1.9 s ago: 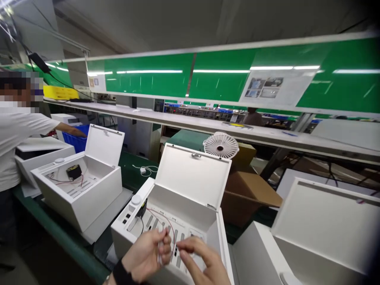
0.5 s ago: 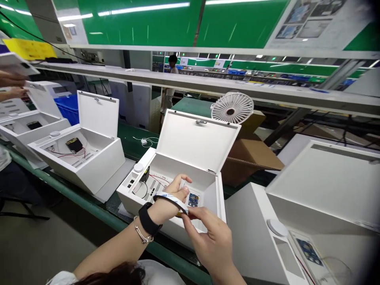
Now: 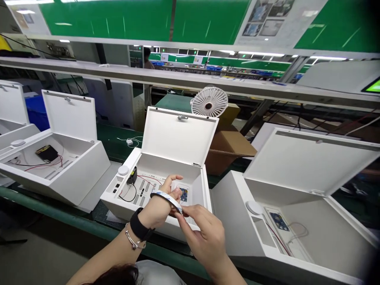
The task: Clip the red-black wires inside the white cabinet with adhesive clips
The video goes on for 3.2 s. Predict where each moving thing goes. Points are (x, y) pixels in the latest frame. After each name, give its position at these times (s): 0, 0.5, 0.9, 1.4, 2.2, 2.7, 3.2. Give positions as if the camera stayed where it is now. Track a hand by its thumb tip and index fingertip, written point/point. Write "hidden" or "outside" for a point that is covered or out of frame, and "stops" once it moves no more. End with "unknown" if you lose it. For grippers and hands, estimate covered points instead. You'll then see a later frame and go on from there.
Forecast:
roll of 3M adhesive tape with yellow core: (167, 201) (187, 202) (201, 201) (193, 197) (204, 210) (199, 225) (182, 253)
left hand: (183, 187)/(181, 179) (188, 209)/(197, 205) (193, 203)/(190, 203) (178, 188)/(182, 189) (185, 206)/(189, 199) (189, 225)/(184, 216) (181, 254)/(177, 241)
right hand: (181, 214)/(178, 211) (199, 218)/(197, 213) (212, 221)/(214, 216) (226, 224)/(235, 218) (225, 216)/(224, 205) (219, 224)/(215, 219) (195, 245)/(195, 247)

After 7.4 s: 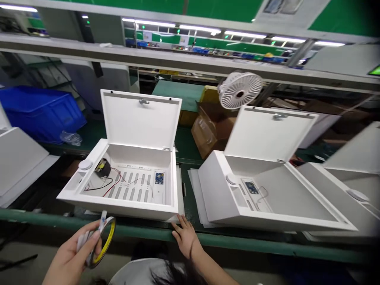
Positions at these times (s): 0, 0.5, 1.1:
roll of 3M adhesive tape with yellow core: (102, 241) (129, 206) (110, 189)
left hand: (102, 228)/(104, 219) (138, 204)/(138, 198) (116, 190)/(120, 191)
right hand: (175, 231)/(171, 224) (179, 196)/(172, 189) (127, 186)/(118, 181)

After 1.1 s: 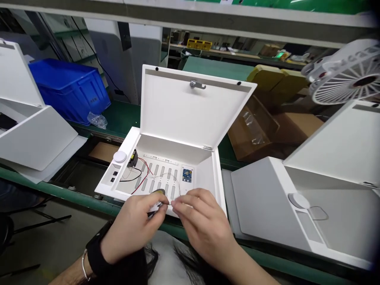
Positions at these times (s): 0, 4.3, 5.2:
roll of 3M adhesive tape with yellow core: (157, 201) (122, 169) (118, 165)
thin red-black circuit board wire: (178, 184) (190, 192) (190, 193)
left hand: (165, 204)/(168, 204) (121, 163)/(123, 165) (120, 161)/(123, 162)
right hand: (184, 206)/(174, 199) (194, 181)/(194, 180) (196, 182)/(194, 179)

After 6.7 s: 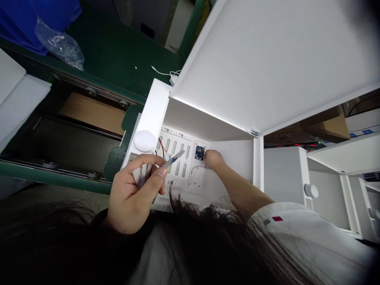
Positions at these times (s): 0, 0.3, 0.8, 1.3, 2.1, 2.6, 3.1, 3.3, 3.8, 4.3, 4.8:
roll of 3M adhesive tape with yellow core: (159, 174) (158, 181) (165, 177) (165, 178) (187, 189) (200, 195) (159, 185) (159, 182) (158, 181) (163, 181) (163, 181)
thin red-black circuit board wire: (197, 167) (196, 167) (195, 166) (198, 166) hidden hidden (235, 193) (235, 193) (239, 166) (238, 166) (233, 165)
left hand: (165, 166)/(165, 166) (165, 167)/(163, 167) (165, 167)/(163, 169) (164, 163)/(159, 161) (210, 199)/(209, 199) (222, 191)/(218, 193) (149, 178)/(140, 153) (144, 176)/(139, 157) (148, 174)/(142, 159) (156, 174)/(147, 160) (155, 174)/(147, 160)
right hand: (207, 158)/(206, 158) (206, 158)/(206, 158) (207, 159)/(205, 158) (207, 155)/(205, 151) (243, 198)/(226, 206) (246, 207)/(234, 215) (184, 136)/(182, 128) (168, 141)/(168, 139) (154, 150)/(155, 148) (157, 150)/(154, 149) (155, 148)/(157, 146)

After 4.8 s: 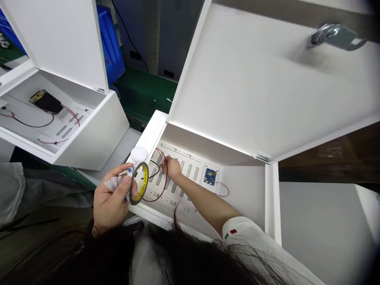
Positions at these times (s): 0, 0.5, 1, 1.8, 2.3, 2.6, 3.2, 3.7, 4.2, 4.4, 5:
roll of 3M adhesive tape with yellow core: (139, 183) (138, 183) (139, 180) (161, 189) (160, 190) (161, 189) (151, 180) stops
thin red-black circuit board wire: (224, 188) (224, 189) (211, 214) (211, 214) (211, 214) (211, 214) (211, 214) (223, 187) stops
left hand: (131, 175)/(132, 166) (131, 173)/(132, 166) (147, 184)/(147, 160) (171, 202)/(169, 166) (171, 192)/(171, 191) (171, 190)/(171, 190) (160, 166)/(158, 167) (150, 172)/(147, 162) (153, 175)/(148, 164) stops
right hand: (161, 165)/(164, 164) (160, 172)/(161, 170) (190, 167)/(193, 167) (173, 200)/(167, 193) (183, 200)/(180, 196) (183, 197)/(173, 194) (188, 169)/(186, 170) (177, 172)/(179, 171) (175, 175)/(177, 171) stops

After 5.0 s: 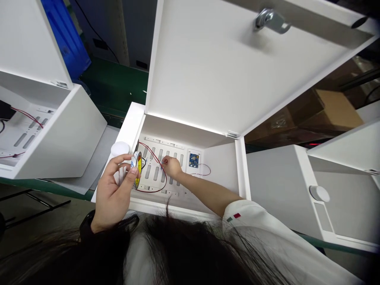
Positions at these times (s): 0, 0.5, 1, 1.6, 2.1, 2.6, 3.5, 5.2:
roll of 3M adhesive tape with yellow core: (137, 169) (138, 170) (138, 169) (142, 172) (146, 177) (153, 174) (145, 169) (146, 170)
left hand: (137, 168)/(131, 158) (137, 167)/(132, 158) (141, 169)/(134, 153) (157, 182)/(165, 159) (157, 176)/(156, 176) (157, 175)/(158, 172) (142, 163)/(135, 149) (146, 165)/(137, 147)
right hand: (163, 165)/(162, 163) (164, 160)/(166, 159) (165, 175)/(167, 164) (161, 176)/(158, 177) (167, 175)/(164, 174) (166, 175)/(163, 179) (175, 168)/(176, 166) (178, 167)/(178, 164)

